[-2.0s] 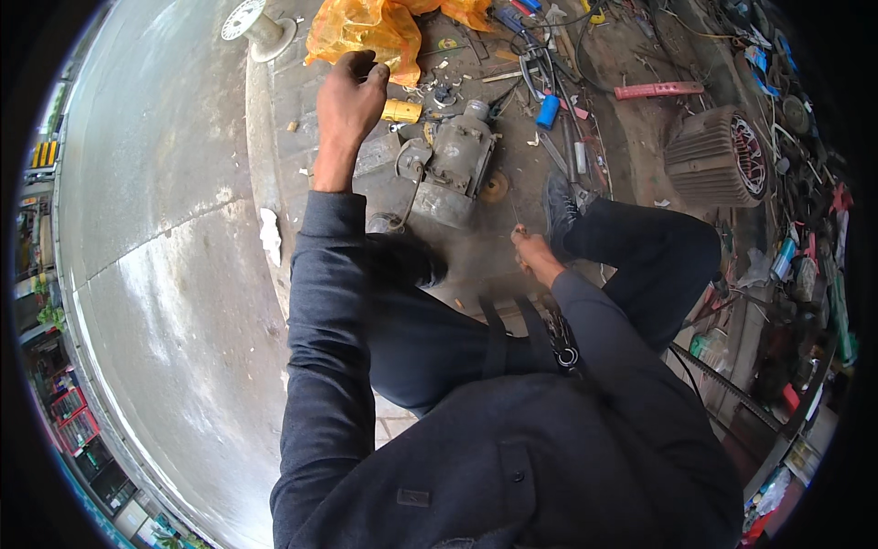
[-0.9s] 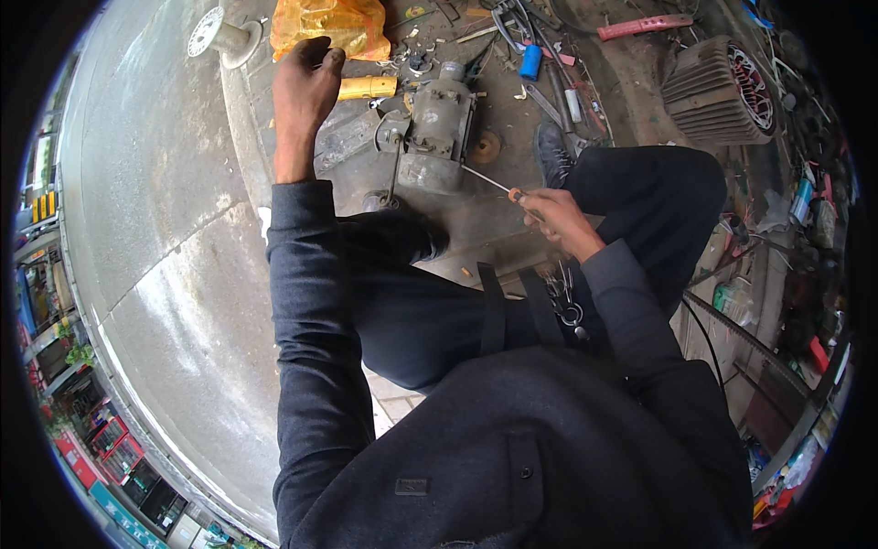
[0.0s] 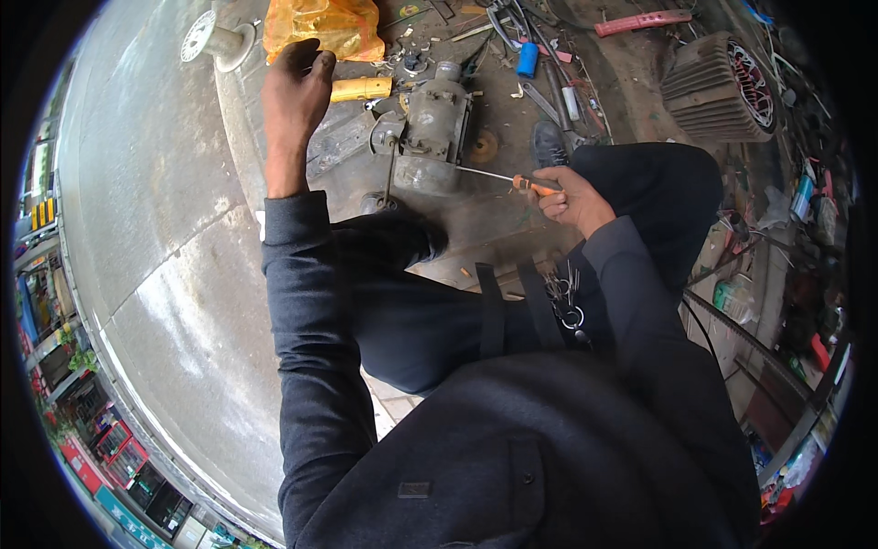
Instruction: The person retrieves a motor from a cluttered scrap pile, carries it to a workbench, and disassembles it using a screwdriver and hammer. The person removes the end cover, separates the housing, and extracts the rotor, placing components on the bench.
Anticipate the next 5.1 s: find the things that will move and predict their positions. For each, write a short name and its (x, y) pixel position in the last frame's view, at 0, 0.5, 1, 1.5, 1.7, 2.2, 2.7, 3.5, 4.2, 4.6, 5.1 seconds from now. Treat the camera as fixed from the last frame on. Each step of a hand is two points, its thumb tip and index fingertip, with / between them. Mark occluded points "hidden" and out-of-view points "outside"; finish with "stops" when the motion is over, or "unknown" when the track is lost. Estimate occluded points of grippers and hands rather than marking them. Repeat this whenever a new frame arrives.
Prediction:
left hand: (328, 52)/(314, 44) (321, 54)/(308, 46) (324, 61)/(313, 52) (463, 164)/(472, 171) (462, 170)/(470, 174) (464, 167)/(468, 162) stops
right hand: (534, 176)/(522, 183) (530, 176)/(532, 178) (557, 170)/(557, 166) (550, 166)/(549, 161) (551, 169)/(550, 163) (559, 171)/(558, 166) (557, 171)/(557, 163) (555, 177)/(555, 173) stops

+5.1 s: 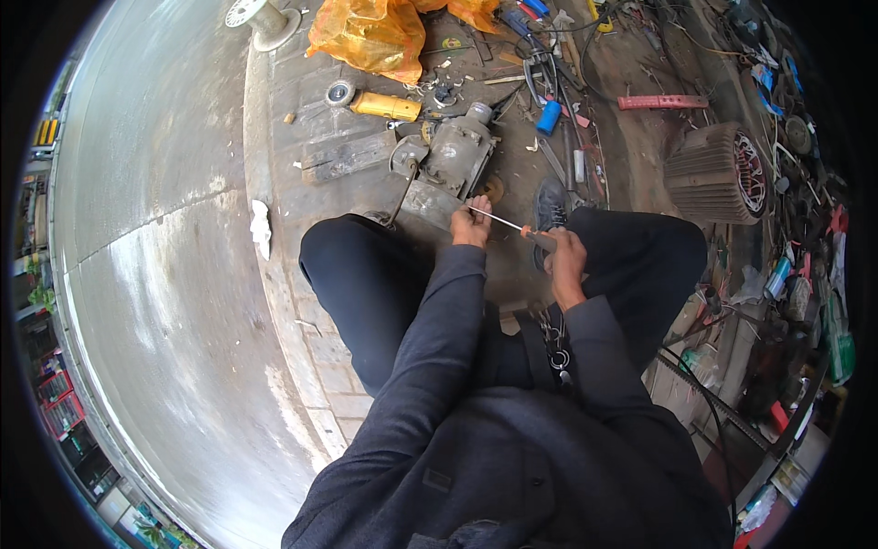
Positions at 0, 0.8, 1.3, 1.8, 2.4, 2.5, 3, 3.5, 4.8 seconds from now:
orange and black screwdriver: (523, 231) (523, 228) (522, 227) (540, 216) (540, 197) (528, 198) (517, 189) (528, 169) (506, 171)
left hand: (463, 204)/(469, 197) (461, 206)/(466, 199) (460, 203)/(468, 199) (465, 214)/(470, 211) (498, 203)/(493, 206) (500, 206)/(493, 204) (495, 208)/(488, 200) (461, 226)/(462, 208) (434, 199)/(409, 186)
right hand: (555, 230)/(553, 228) (552, 232)/(555, 228) (556, 230)/(555, 228) (573, 222)/(573, 218) (525, 211)/(522, 209) (514, 207)/(514, 212) (499, 201)/(500, 205) (513, 177)/(517, 181) (490, 181)/(496, 183)

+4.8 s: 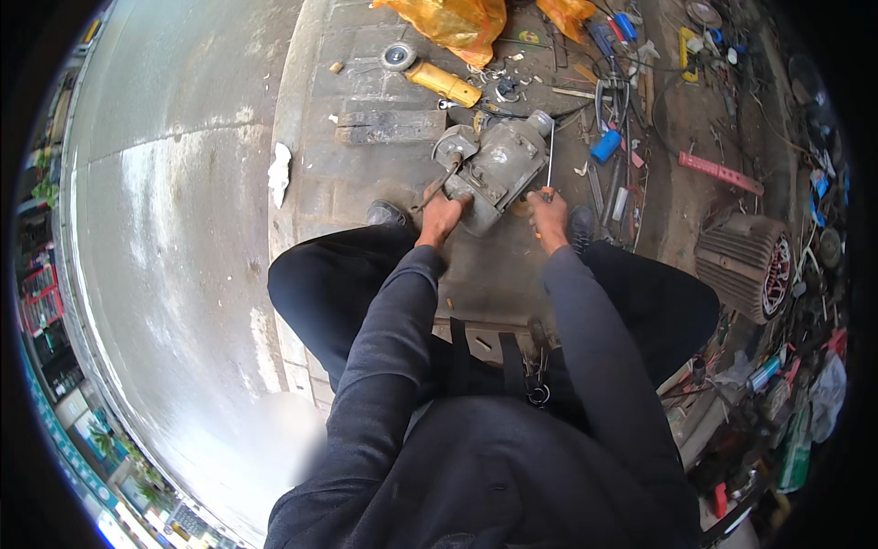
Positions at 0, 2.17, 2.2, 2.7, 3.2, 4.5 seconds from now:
orange and black screwdriver: (549, 188) (383, 97) (383, 98) (376, 117) (392, 129) (407, 139)
grey electric motor with round base: (494, 170) (474, 176) (478, 176) (502, 171) (485, 178) (497, 176)
left hand: (468, 196)/(446, 174) (459, 194)/(456, 186) (460, 193)/(457, 186) (467, 192)/(463, 189) (469, 190)/(464, 188) (474, 185)/(468, 184)
right hand: (529, 193)/(535, 197) (372, 99)/(378, 92) (372, 101)/(379, 94) (360, 115)/(372, 116) (366, 112)/(372, 124) (383, 129)/(381, 122)

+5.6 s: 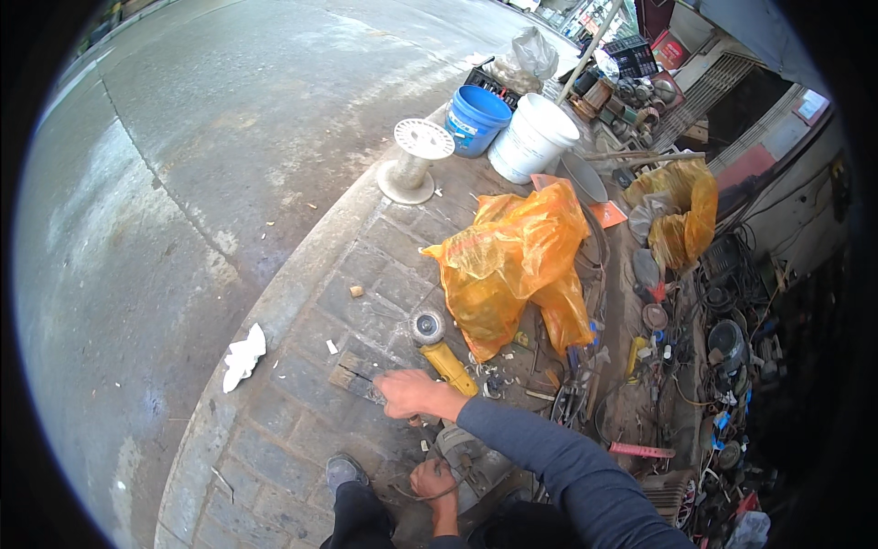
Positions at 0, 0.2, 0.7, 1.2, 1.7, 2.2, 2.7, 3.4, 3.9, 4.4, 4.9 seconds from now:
orange and black screwdriver: (413, 421) (413, 420) (409, 424) (412, 429) (417, 415) (523, 399) hidden hidden hidden hidden hidden
grey electric motor with round base: (473, 461) (474, 462) (473, 462) (471, 462) (471, 461) (476, 457) (476, 461) (470, 461) (470, 461) (474, 460) (447, 458)
left hand: (445, 464)/(438, 462) (445, 464)/(438, 462) (445, 463)/(437, 462) (444, 463)/(437, 462) (445, 464)/(439, 462) (440, 463)/(434, 466) (460, 495)/(450, 495) (496, 497)/(500, 504) (514, 491)/(509, 488) (504, 461)/(518, 427) (503, 460)/(511, 427)
right hand: (390, 400)/(386, 390) (395, 401)/(390, 390) (383, 404)/(377, 391) (364, 411)/(371, 400) (373, 371)/(381, 383) (539, 335)/(539, 348) (561, 477)/(563, 473) (516, 505)/(514, 502) (499, 486)/(498, 486) (492, 476)/(493, 476) (476, 459)/(470, 461)

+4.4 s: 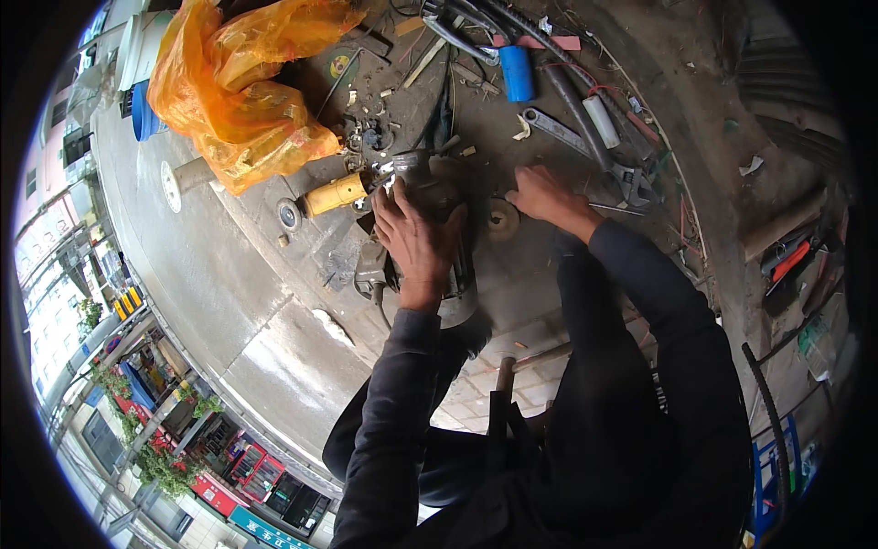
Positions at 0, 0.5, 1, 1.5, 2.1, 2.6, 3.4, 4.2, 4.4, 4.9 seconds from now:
left hand: (456, 208)/(401, 180) (444, 216)/(394, 190) (430, 243)/(371, 216) (443, 244)/(370, 228) (393, 225)/(379, 219) (366, 230)/(384, 218) (379, 232)/(387, 233) (463, 230)/(375, 205) (448, 241)/(374, 212) (436, 251)/(387, 239)
right hand: (513, 194)/(525, 183) (476, 196)/(482, 196) (463, 207)/(474, 200) (469, 208)/(481, 194) (460, 186)/(477, 176) (432, 200)/(456, 194) (401, 187)/(419, 186) (360, 169)/(392, 166) (447, 219)/(452, 194) (400, 249)/(406, 241)

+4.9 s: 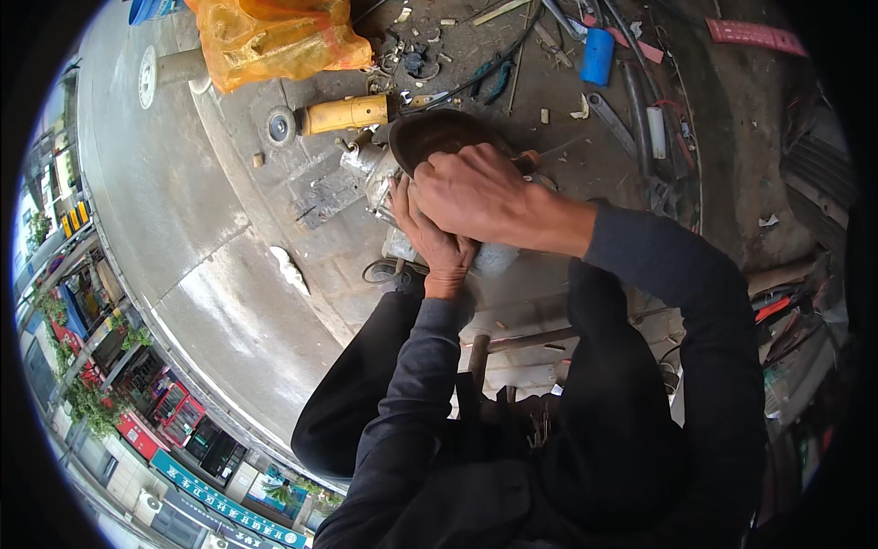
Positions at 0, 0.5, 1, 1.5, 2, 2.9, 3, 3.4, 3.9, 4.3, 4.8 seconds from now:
orange and black screwdriver: (525, 161) (502, 120) (544, 133) (587, 150) (578, 152) (582, 154) (586, 152) (593, 149) (594, 152) (599, 154) (606, 149)
grey electric motor with round base: (439, 185) (456, 210) (456, 200) (455, 200) (454, 201) (437, 197) (440, 199) (443, 199) (441, 201) (437, 203) (434, 207)
right hand: (435, 192)/(442, 184) (408, 173)/(420, 164) (515, 77)/(523, 96) (638, 59)/(633, 79) (632, 65)/(621, 82) (640, 81)/(642, 112) (639, 82)/(640, 113) (625, 107)/(630, 118) (634, 108)/(621, 109) (630, 110)/(621, 112) (638, 114)/(627, 104)

